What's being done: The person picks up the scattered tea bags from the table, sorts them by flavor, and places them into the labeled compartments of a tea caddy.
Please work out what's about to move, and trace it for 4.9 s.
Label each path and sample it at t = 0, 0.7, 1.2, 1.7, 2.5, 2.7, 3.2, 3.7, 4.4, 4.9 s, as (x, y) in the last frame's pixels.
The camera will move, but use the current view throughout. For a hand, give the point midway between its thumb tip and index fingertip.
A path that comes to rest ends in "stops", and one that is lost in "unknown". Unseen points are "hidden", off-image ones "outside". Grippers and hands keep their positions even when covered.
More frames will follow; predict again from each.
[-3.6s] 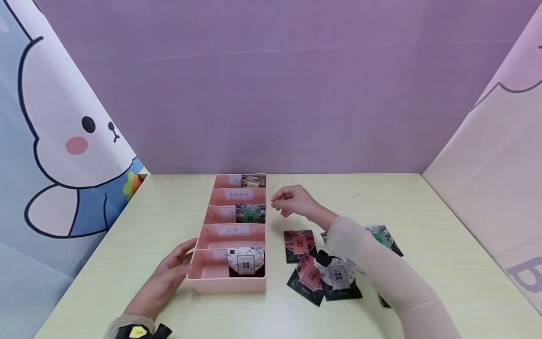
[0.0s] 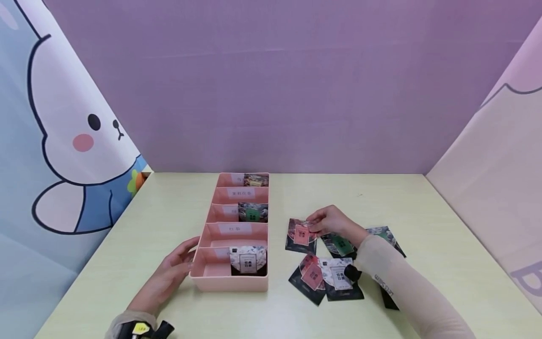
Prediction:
red and black tea bag: (302, 235) (299, 229) (301, 217) (298, 204) (274, 205) (268, 207) (257, 211) (251, 225) (250, 231) (251, 233)
right hand: (306, 226) (307, 218) (310, 206) (308, 194) (287, 193) (282, 195) (271, 200) (265, 212) (262, 221) (262, 222)

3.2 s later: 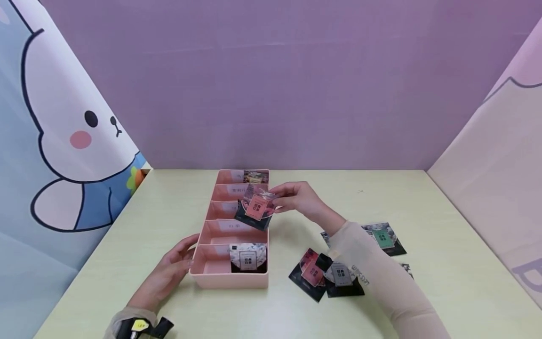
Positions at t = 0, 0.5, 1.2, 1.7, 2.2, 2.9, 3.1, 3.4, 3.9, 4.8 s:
red and black tea bag: (257, 208) (251, 222) (250, 228) stops
right hand: (271, 198) (265, 209) (262, 218) (262, 219) (265, 218) (292, 213) (301, 211) (315, 210) (333, 212) (341, 222)

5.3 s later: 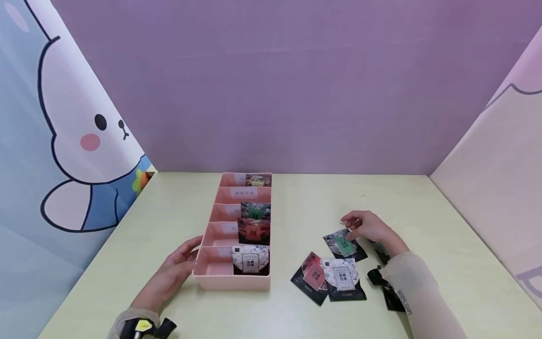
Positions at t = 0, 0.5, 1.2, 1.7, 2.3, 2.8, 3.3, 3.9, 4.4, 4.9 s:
green and black tea bag: (345, 247) (345, 247) (342, 243) (347, 239) (343, 233) (342, 228) (335, 213) (319, 203) (301, 196) (279, 194)
right hand: (342, 230) (342, 233) (343, 227) (346, 219) (348, 217) (350, 213) (347, 198) (331, 189) (312, 183) (292, 181)

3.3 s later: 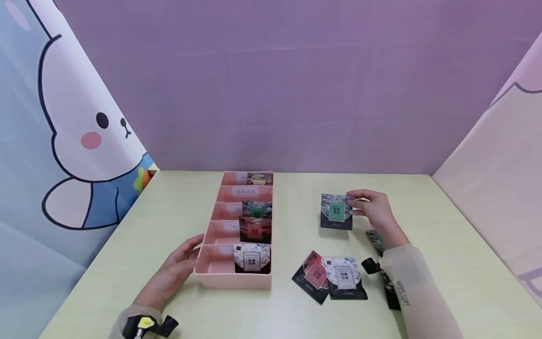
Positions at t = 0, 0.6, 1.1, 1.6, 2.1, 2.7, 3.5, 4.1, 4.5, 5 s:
green and black tea bag: (336, 212) (320, 203) (302, 195) (280, 193) (268, 194) (260, 198) (257, 207) stops
right hand: (348, 198) (333, 188) (314, 182) (293, 180) (282, 183) (273, 189) (267, 200) (267, 204) (268, 202) (279, 197)

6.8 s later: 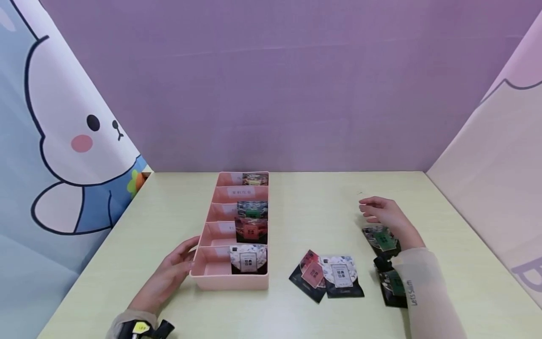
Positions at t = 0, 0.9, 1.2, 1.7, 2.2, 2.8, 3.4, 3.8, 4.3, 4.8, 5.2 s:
green and black tea bag: (384, 241) (384, 241) (384, 241) (385, 241) (384, 242) (384, 237) (374, 225) (368, 222) (357, 216) (347, 209) (335, 205)
right hand: (359, 204) (385, 213) (385, 219) (383, 222) (381, 225) (385, 221) (383, 211) (380, 209) (371, 205) (362, 199) (349, 196)

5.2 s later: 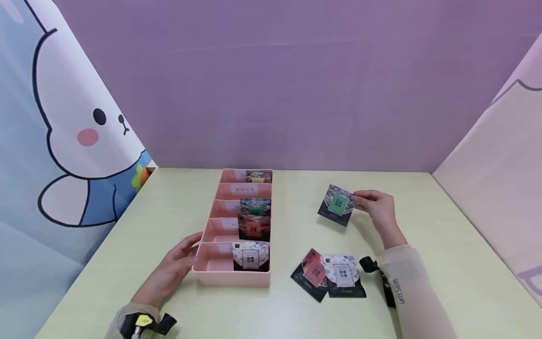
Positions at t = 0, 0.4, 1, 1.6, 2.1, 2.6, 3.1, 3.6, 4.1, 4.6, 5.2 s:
green and black tea bag: (338, 204) (327, 203) (306, 195) (289, 190) (274, 188) (266, 188) (259, 196) (257, 203) (255, 208) stops
right hand: (353, 196) (343, 193) (322, 184) (304, 179) (290, 178) (282, 180) (274, 186) (271, 193) (266, 204) stops

